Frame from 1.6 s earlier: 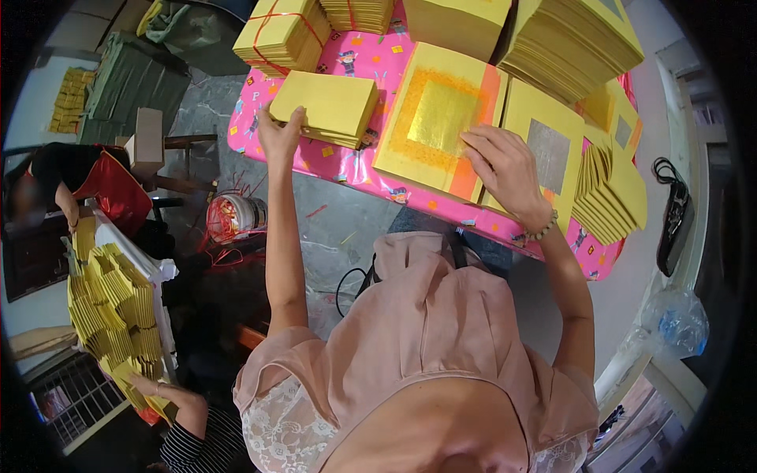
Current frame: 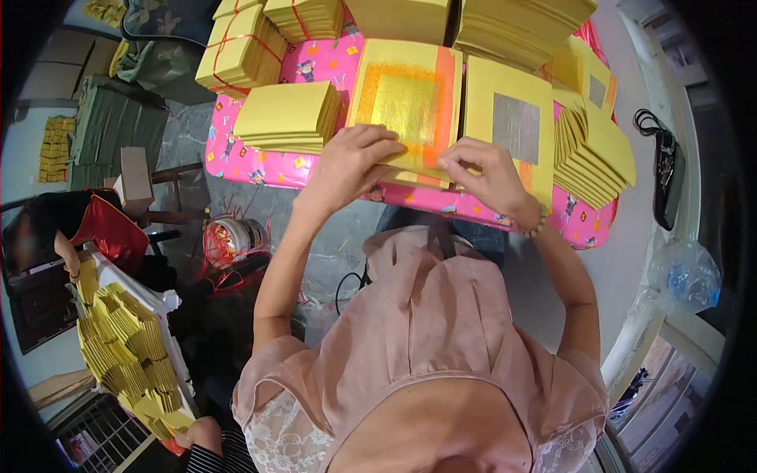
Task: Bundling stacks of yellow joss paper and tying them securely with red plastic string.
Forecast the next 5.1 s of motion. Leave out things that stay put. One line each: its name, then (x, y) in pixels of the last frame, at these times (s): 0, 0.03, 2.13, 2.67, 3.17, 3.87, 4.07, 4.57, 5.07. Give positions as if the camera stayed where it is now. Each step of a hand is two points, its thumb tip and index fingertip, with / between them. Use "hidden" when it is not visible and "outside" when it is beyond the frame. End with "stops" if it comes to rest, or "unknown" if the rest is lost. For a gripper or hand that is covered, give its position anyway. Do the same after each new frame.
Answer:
gold-foil yellow joss paper packet: (406, 109) (405, 108) (409, 69) (409, 64) stops
left hand: (390, 171)/(399, 146) (388, 168)/(399, 146) (432, 126)/(427, 77) stops
right hand: (442, 170)/(448, 168) (441, 170)/(448, 168) (408, 56)/(407, 44) (432, 95)/(428, 67) (434, 135)/(435, 91) (424, 161)/(426, 98) (424, 160)/(426, 99) (423, 157)/(420, 102) (439, 113)/(436, 89)

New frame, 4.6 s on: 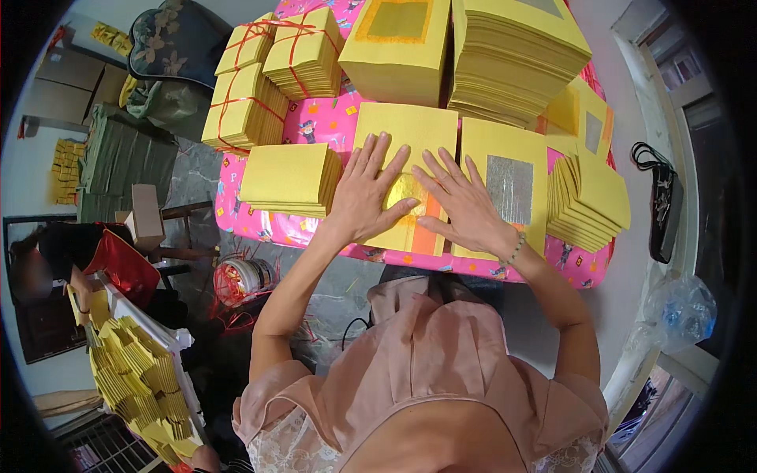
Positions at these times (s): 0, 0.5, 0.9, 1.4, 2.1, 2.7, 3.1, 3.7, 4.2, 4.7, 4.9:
gold-foil yellow joss paper packet: (407, 138) (404, 139) (391, 150) (279, 166) (288, 177) stops
left hand: (415, 200)/(406, 147) (377, 166)/(368, 135) (386, 158)/(338, 140) (266, 175)/(235, 167) (272, 186)/(237, 176) (318, 190)/(292, 164) (312, 189)/(287, 165) (370, 231)/(366, 202) (400, 243)/(406, 230) stops
right hand: (420, 221)/(416, 168) (435, 175)/(432, 152) (427, 184)/(426, 168) (443, 198)/(439, 173) (450, 210)/(445, 192) (446, 220)/(442, 202) (439, 253)/(439, 222) (438, 242)/(440, 236) (439, 235)/(437, 231) stops

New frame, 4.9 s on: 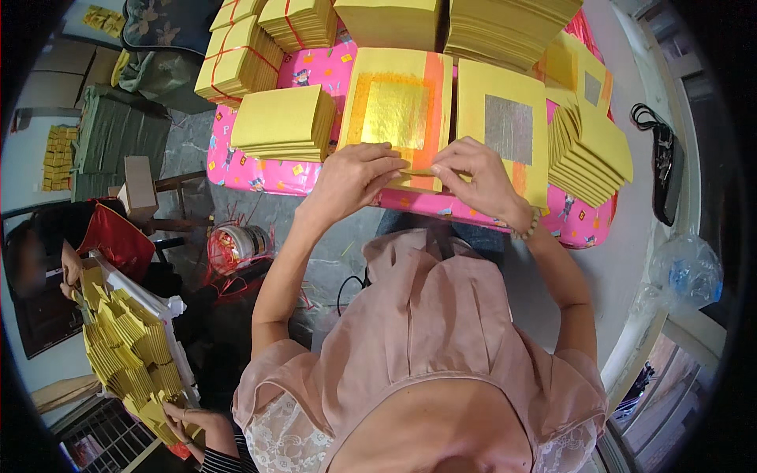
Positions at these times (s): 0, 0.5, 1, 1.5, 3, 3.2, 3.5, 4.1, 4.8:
gold-foil yellow joss paper packet: (395, 112) (397, 98) (400, 82) stops
left hand: (395, 176)/(405, 162) (400, 136)/(414, 112) (425, 131)/(421, 82) (425, 129)/(422, 80) (423, 130)/(420, 87) (423, 129)/(419, 86) (422, 130)/(421, 87) (410, 135)/(401, 85) (393, 120)/(382, 78)
right hand: (436, 173)/(436, 168) (442, 111)/(444, 101) (434, 56)/(436, 49) (405, 56)/(403, 50) (430, 137)/(427, 97) (428, 146)/(427, 99) (420, 165)/(420, 108) (419, 169)/(419, 110) (425, 126)/(422, 98)

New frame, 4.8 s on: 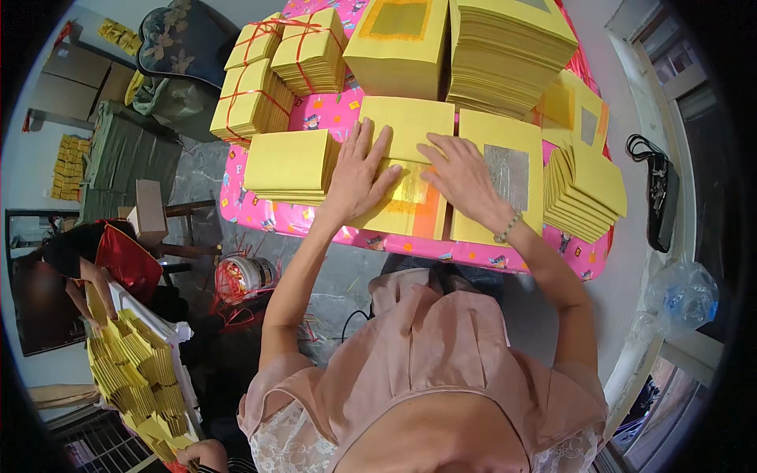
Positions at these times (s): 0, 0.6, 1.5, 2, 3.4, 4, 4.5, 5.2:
gold-foil yellow joss paper packet: (405, 129) (399, 128) (290, 156) stops
left hand: (398, 170)/(387, 129) (387, 147)/(358, 143) (278, 173)/(243, 174) (282, 175)/(245, 178) (282, 175)/(241, 182) (287, 175)/(278, 169) (392, 231)/(388, 215) (394, 206)/(396, 194)
right hand: (428, 175)/(425, 148) (415, 174)/(414, 157) (441, 186)/(437, 173) (441, 188)/(436, 176) (434, 237)/(436, 216) (434, 230)/(437, 223) (434, 221)/(436, 218) (432, 210)/(435, 196)

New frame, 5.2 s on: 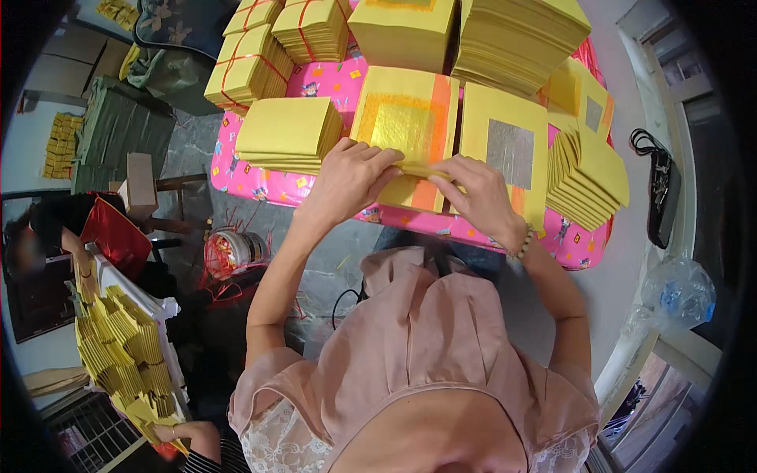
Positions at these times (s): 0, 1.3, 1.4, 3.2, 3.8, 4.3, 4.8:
gold-foil yellow joss paper packet: (405, 123) (408, 106) (408, 106) (408, 102) (408, 102) (404, 95) (309, 105)
right hand: (434, 181)/(437, 167) (415, 79)/(410, 71) (415, 79)/(410, 71) (419, 185)/(423, 130) (423, 159)/(423, 123) (431, 129)/(429, 116) (398, 154)/(389, 120)

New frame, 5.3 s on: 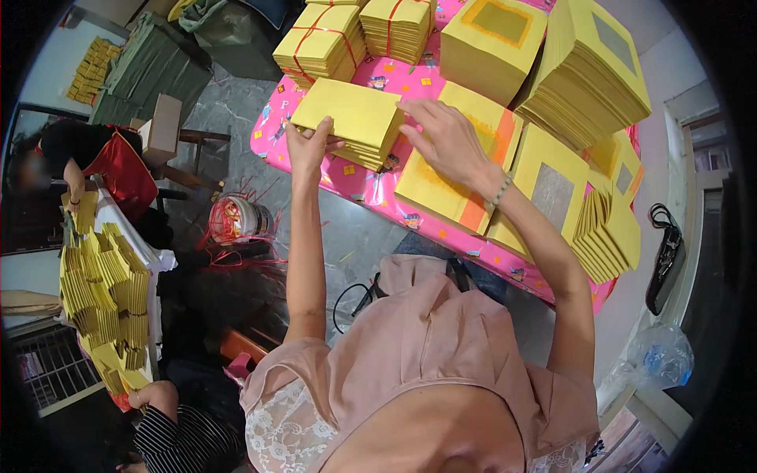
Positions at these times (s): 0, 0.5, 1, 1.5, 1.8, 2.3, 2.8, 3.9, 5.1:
stack of folded yellow joss paper: (349, 132) (349, 132) (345, 127) (356, 107) (450, 110) (494, 147) (491, 142) (483, 152) (489, 140)
left hand: (328, 116)/(317, 114) (336, 130)/(290, 133) (343, 130)/(337, 129) (358, 127)/(326, 105) (437, 157)/(404, 96) (473, 187)/(451, 109) (483, 189)/(443, 109) (479, 198)/(430, 123) (474, 180)/(444, 115)
right hand: (407, 130)/(402, 105) (364, 132)/(364, 108) (363, 132)/(364, 107) (387, 129)/(404, 72) (472, 146)/(501, 76) (530, 193)/(573, 96) (501, 165)/(513, 92) (475, 119)/(466, 81) (564, 149)/(524, 113)

